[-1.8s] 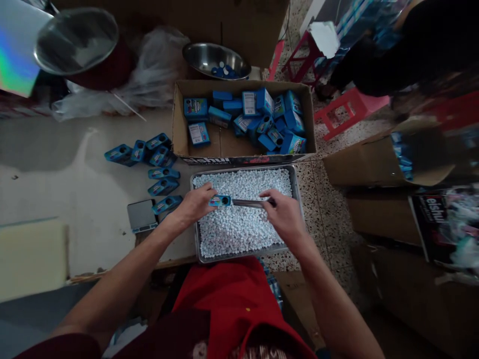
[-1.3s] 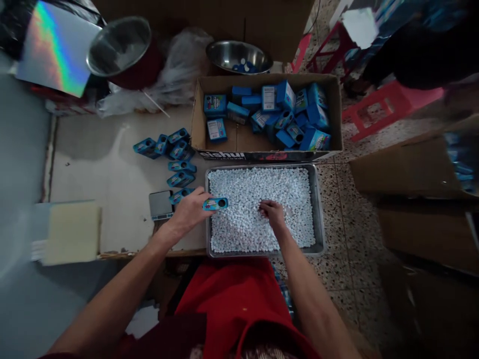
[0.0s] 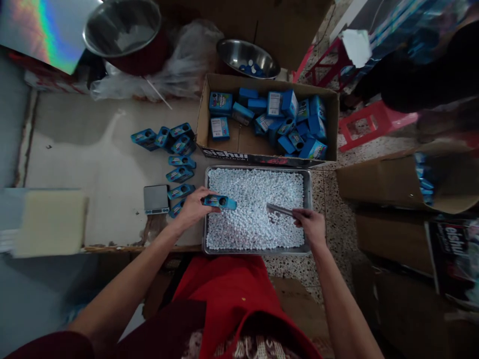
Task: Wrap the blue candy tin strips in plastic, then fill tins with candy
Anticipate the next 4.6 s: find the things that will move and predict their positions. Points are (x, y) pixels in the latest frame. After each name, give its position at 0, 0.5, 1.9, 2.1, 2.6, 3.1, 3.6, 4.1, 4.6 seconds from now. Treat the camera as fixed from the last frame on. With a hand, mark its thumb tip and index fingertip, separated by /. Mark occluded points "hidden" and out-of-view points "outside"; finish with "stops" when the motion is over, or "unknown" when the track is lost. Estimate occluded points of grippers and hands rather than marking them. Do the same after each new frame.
long narrow metal scoop: (281, 210) (257, 209) (255, 212) (256, 209) (286, 213) (281, 193) (298, 214) (271, 200) (265, 197)
blue candy tin: (219, 201) (216, 204) (196, 190) stops
blue candy tin: (313, 151) (313, 151) (313, 151) (315, 146) (246, 159) (243, 190) (238, 192) (232, 192) (229, 192)
left hand: (221, 206)/(219, 195) (217, 209)/(215, 198) (241, 176)/(236, 175) (319, 152)/(306, 144) (257, 172)/(248, 158) (246, 197)/(240, 187) (239, 197)/(238, 185) (234, 198)/(231, 189) (228, 196)/(229, 187)
right hand: (290, 210)/(291, 210) (271, 212)/(270, 210) (254, 207)/(253, 209) (262, 210)/(261, 212) (306, 217)/(301, 216) (288, 193)/(286, 193) (315, 216)/(310, 215) (273, 198)/(272, 199) (282, 196)/(281, 196)

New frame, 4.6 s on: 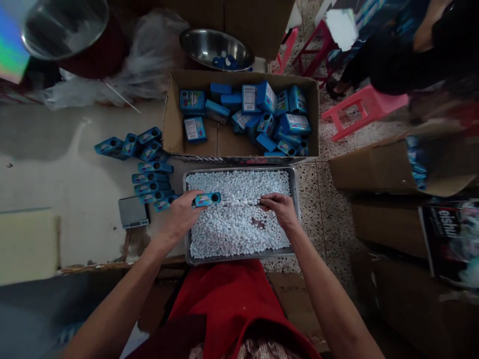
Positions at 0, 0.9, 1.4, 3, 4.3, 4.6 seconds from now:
long narrow metal scoop: (244, 202) (244, 204) (251, 211) (249, 215) (291, 207) (262, 198)
blue candy tin: (207, 199) (209, 205) (203, 212) (202, 224) (151, 222) (152, 222)
left hand: (204, 205)/(205, 195) (212, 210)/(212, 199) (208, 217)/(202, 206) (207, 230)/(200, 219) (154, 226)/(145, 221) (183, 195)/(178, 187)
right hand: (261, 200)/(262, 199) (267, 205)/(260, 200) (254, 210)/(252, 209) (258, 215)/(256, 216) (305, 211)/(302, 210) (269, 198)/(266, 198)

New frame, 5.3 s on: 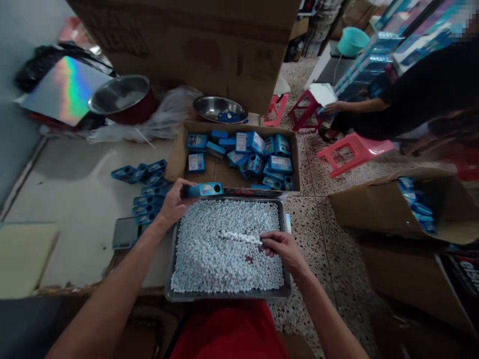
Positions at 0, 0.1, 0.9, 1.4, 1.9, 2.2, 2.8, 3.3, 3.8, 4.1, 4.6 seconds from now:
long narrow metal scoop: (243, 238) (239, 233) (234, 231) (236, 224) (213, 237) (207, 240) (262, 245) (223, 246) (208, 244) (214, 248) (240, 240)
blue candy tin: (204, 189) (200, 208) (194, 234) (186, 245) (186, 240) (189, 241) (181, 248) (180, 247) (194, 243) (195, 245) (185, 250)
left hand: (199, 197)/(193, 187) (195, 215)/(187, 206) (189, 244)/(186, 232) (185, 250)/(185, 239) (183, 247)/(185, 236) (186, 246)/(188, 237) (181, 254)/(181, 242) (174, 253)/(177, 243) (187, 251)/(192, 241) (189, 252)/(193, 241) (180, 257)/(182, 247)
right hand: (262, 240)/(259, 238) (261, 235)/(259, 232) (253, 232)/(249, 230) (236, 225)/(237, 224) (228, 234)/(229, 231) (222, 235)/(218, 234) (267, 243)/(269, 244) (239, 245)/(240, 242) (223, 241)/(221, 239) (233, 245)/(230, 241) (242, 240)/(245, 239)

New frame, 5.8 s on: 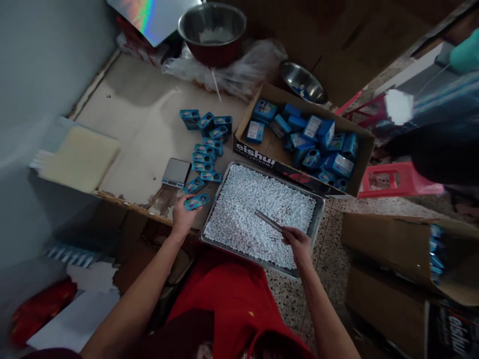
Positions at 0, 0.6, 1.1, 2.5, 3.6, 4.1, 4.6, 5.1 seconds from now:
long narrow metal scoop: (270, 221) (295, 225) (268, 207) (286, 207) (265, 207) (267, 209) (290, 222) (261, 212)
blue candy tin: (196, 202) (207, 185) stops
blue candy tin: (311, 159) (311, 159) hidden (246, 199) (232, 202) (235, 203) (230, 204) (226, 204)
left hand: (201, 206)/(196, 198) (219, 190)/(207, 184) unknown
right hand: (281, 229)/(280, 227) (306, 231)/(302, 231) (278, 212)/(274, 214) (310, 215)/(304, 212) (284, 208)/(280, 207) (285, 210)/(278, 208) (298, 223)/(296, 224) (279, 218)/(277, 215)

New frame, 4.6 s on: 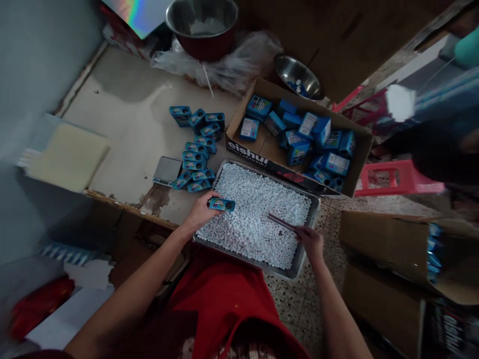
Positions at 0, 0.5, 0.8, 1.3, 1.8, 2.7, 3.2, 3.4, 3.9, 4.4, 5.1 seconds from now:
long narrow metal scoop: (283, 222) (253, 212) (257, 208) (275, 209) (273, 212) (285, 211) (291, 202) (265, 201) (270, 210) (292, 206) (269, 207)
blue candy tin: (221, 204) (217, 203) (228, 201) (231, 200) (227, 201) (191, 205) (176, 198) stops
blue candy tin: (298, 154) (298, 154) (298, 154) (298, 154) (298, 154) (298, 154) (298, 154) (298, 154) (294, 150) (242, 179) (242, 200)
left hand: (222, 210)/(221, 199) (215, 209)/(215, 199) (226, 207)/(229, 197) (230, 206)/(232, 196) (228, 209)/(225, 197) (193, 210)/(188, 202) (184, 195)/(173, 179) (275, 153)/(274, 151) (294, 155)/(308, 144) (255, 194)/(246, 173) (242, 205)/(243, 199)
right hand: (290, 223)/(290, 224) (271, 218)/(269, 215) (278, 211)/(275, 209) (296, 217)/(291, 212) (281, 213)/(280, 213) (308, 219)/(304, 216) (296, 202)/(295, 203) (264, 199)/(263, 199) (284, 213)/(280, 215) (320, 218)/(313, 215) (287, 211)/(279, 208)

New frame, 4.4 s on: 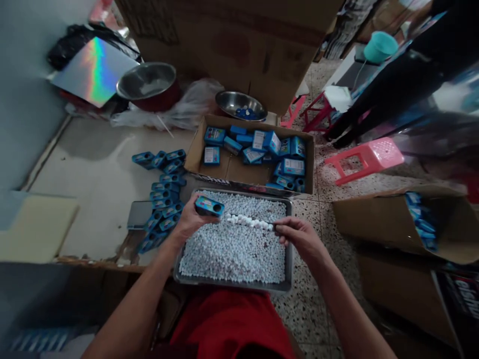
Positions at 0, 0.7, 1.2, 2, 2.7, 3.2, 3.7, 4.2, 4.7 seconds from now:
long narrow metal scoop: (252, 222) (235, 228) (267, 237) (236, 231) (262, 236) (232, 234) (227, 236) (235, 242) (250, 224)
blue candy tin: (210, 206) (218, 225) (215, 232) (214, 231) (199, 234) (197, 234) (210, 231) (220, 233) (210, 233)
left hand: (220, 219)/(209, 201) (217, 231)/(215, 225) (218, 238)/(214, 226) (210, 237)/(210, 228) (199, 241)/(193, 232) (193, 242)/(190, 232) (204, 239)/(205, 231) (214, 243)/(213, 232) (210, 241)/(205, 230)
right hand: (277, 227)/(274, 225) (251, 228)/(245, 226) (275, 237)/(278, 238) (251, 230)/(251, 227) (271, 235)/(274, 234) (247, 236)/(249, 233) (242, 235)/(241, 232) (250, 244)/(251, 239) (257, 225)/(259, 224)

